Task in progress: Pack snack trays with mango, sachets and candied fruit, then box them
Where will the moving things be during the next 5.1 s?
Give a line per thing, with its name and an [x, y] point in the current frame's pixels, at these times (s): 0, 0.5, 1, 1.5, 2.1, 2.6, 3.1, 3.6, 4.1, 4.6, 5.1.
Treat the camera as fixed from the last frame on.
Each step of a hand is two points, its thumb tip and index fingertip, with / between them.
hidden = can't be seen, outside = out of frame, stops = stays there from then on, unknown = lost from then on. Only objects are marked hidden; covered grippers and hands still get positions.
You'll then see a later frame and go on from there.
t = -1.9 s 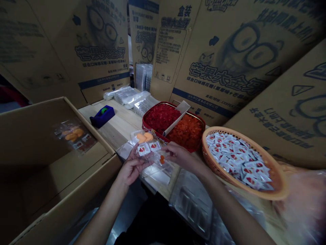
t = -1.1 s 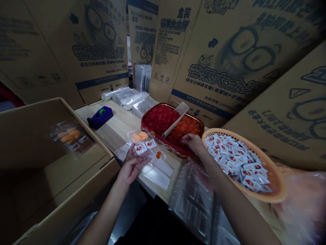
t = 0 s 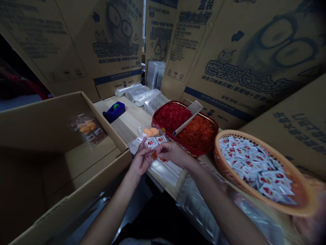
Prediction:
clear snack tray with mango, sachets and candied fruit: [155, 144] [155, 144] [156, 142] [157, 142] [161, 147] [163, 151] [164, 153] [165, 154] [169, 168] [170, 175] [168, 176]
orange candied fruit pieces: [154, 155] [155, 154] [155, 154] [155, 155] [157, 160] [160, 165] [162, 167] [160, 168] [161, 183] [161, 191] [159, 192]
red candied fruit pieces: hidden hidden hidden hidden [180, 115] [170, 163] [173, 167] [169, 166] [171, 181] [172, 190] [170, 192]
left hand: [152, 149]/[147, 136] [152, 149]/[146, 136] [152, 149]/[146, 136] [151, 150]/[146, 138] [153, 154]/[149, 140] [156, 159]/[151, 143] [158, 161]/[153, 143] [157, 162]/[152, 144] [158, 174]/[155, 154] [159, 181]/[157, 160] [157, 182]/[155, 161]
right hand: [158, 155]/[159, 153] [165, 149]/[163, 146] [169, 142]/[168, 136] [183, 115]/[179, 115] [179, 117]/[178, 116] [172, 163]/[167, 163] [175, 162]/[168, 162] [179, 140]/[173, 138] [202, 137]/[197, 138] [207, 168]/[207, 162] [207, 167]/[209, 160]

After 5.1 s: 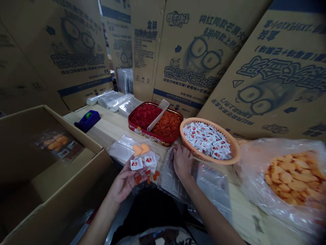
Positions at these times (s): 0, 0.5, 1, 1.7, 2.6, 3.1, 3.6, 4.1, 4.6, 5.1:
clear plastic tray lid: [175, 176] [175, 176] [175, 176] [175, 176] [176, 176] [169, 193] [169, 197] [170, 198] [171, 198] [168, 195]
stack of clear plastic lids: [175, 178] [175, 178] [175, 178] [175, 178] [177, 179] [172, 196] [171, 198] [173, 198] [174, 198] [177, 199]
orange candied fruit pieces: [138, 179] [138, 180] [138, 180] [138, 180] [137, 171] stops
red candied fruit pieces: [148, 177] [148, 177] [148, 177] [148, 177] [145, 169] [149, 172] stops
left hand: [136, 172]/[134, 156] [136, 173]/[134, 156] [135, 173]/[134, 156] [135, 173]/[134, 157] [139, 162]/[132, 151] [168, 178]/[164, 180] [171, 181]/[169, 181] [173, 182]/[170, 181] [174, 180]/[173, 180] [179, 200]/[171, 173]
right hand: [176, 150]/[178, 145] [173, 150]/[177, 148] [173, 150]/[181, 147] [174, 150]/[178, 145] [181, 141]/[182, 152] [176, 148]/[172, 159] [181, 149]/[175, 158] [182, 149]/[176, 159] [183, 148]/[175, 159] [176, 150]/[172, 158]

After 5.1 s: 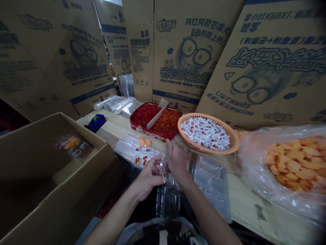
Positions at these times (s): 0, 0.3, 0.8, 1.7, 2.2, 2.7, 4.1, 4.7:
clear snack tray with mango, sachets and candied fruit: [144, 152] [144, 152] [144, 152] [145, 152] [143, 152] [144, 149] [193, 157] [219, 123]
clear plastic tray lid: [164, 181] [165, 180] [171, 164] [146, 153] [144, 153] [145, 150] [192, 157] [212, 124]
stack of clear plastic lids: [172, 184] [176, 180] [188, 175] [175, 166] stops
clear plastic packaging bag: hidden hidden hidden [123, 144] [123, 144] [123, 144] [143, 149] [154, 154]
orange candied fruit pieces: [137, 160] [137, 160] [137, 160] hidden hidden [137, 156] [180, 160] [203, 113]
red candied fruit pieces: [145, 160] [145, 160] [145, 160] [145, 160] [143, 159] [144, 157] [189, 167] [205, 123]
left hand: [169, 179]/[165, 160] [167, 167]/[161, 158] [175, 153]/[171, 140] [140, 147]/[136, 140] [138, 148]/[134, 141] [139, 145]/[136, 140] [153, 139]/[151, 141] [162, 147]/[156, 144]
right hand: [168, 140]/[167, 149] [176, 140]/[175, 149] [207, 134]/[201, 146] [150, 145]/[153, 141] [147, 146]/[150, 142] [148, 142]/[151, 142] [203, 149]/[199, 146] [230, 125]/[227, 118]

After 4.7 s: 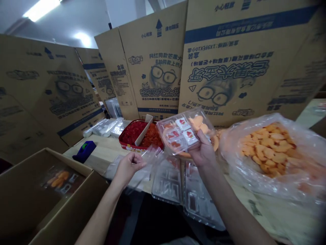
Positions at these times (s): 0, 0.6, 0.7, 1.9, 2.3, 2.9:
clear snack tray with mango, sachets and candied fruit: [184, 132] [177, 133] [176, 134] [162, 151] [162, 157] [158, 170]
clear plastic tray lid: [184, 132] [176, 133] [176, 134] [162, 151] [162, 157] [158, 170]
clear plastic packaging bag: [140, 171] [141, 200] [141, 200] [149, 194] [151, 204] [154, 205]
orange candied fruit pieces: [169, 127] [159, 129] [158, 130] hidden hidden hidden
red candied fruit pieces: [173, 135] [161, 137] [161, 138] hidden hidden hidden
left hand: [146, 162]/[140, 161] [150, 179]/[146, 174] [149, 178]/[145, 174] [146, 170]/[147, 169] [149, 166]/[153, 166] [148, 163]/[150, 163]
right hand: [197, 131]/[193, 125] [187, 131]/[187, 126] [186, 132]/[186, 127] [171, 143]/[171, 137] [168, 147]/[167, 140] [167, 147]/[167, 139]

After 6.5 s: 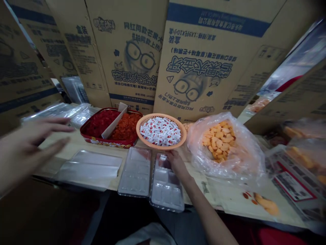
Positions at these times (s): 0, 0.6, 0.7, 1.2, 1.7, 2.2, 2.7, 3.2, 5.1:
clear compartment tray: [168, 182] [168, 182] [168, 182] [168, 182] [166, 181] [167, 180] [167, 180] [165, 175] [169, 180]
left hand: [87, 149]/[91, 139] [156, 206]/[166, 196] [156, 206]/[167, 197] [159, 208]/[168, 200] [159, 210]/[168, 202] [158, 208]/[169, 201] [162, 212]/[170, 200] [169, 180]/[161, 165] [170, 194]/[170, 172]
right hand: [169, 157]/[164, 154] [168, 156]/[165, 153] [168, 156]/[165, 153] [170, 157]/[168, 156] [171, 157]/[166, 156] [172, 157]/[170, 157] [175, 155]/[172, 155] [181, 151]/[178, 149] [181, 172]/[172, 172]

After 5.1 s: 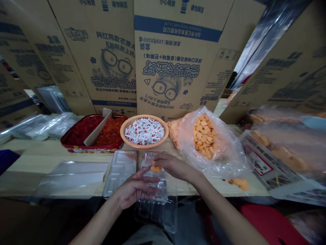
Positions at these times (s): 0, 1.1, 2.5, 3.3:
clear compartment tray: [154, 177] [143, 175] [96, 176] [84, 179]
orange mango slice: [156, 169] [133, 157] [90, 159] [79, 162]
orange mango slice: hidden [149, 146] [101, 157] [89, 159]
left hand: [149, 187]/[152, 168] [129, 183]/[128, 162] [88, 182]/[91, 164] [73, 182]/[78, 167]
right hand: [159, 166]/[151, 167] [153, 141]/[156, 140] [102, 153]/[104, 153] [93, 140]/[92, 141]

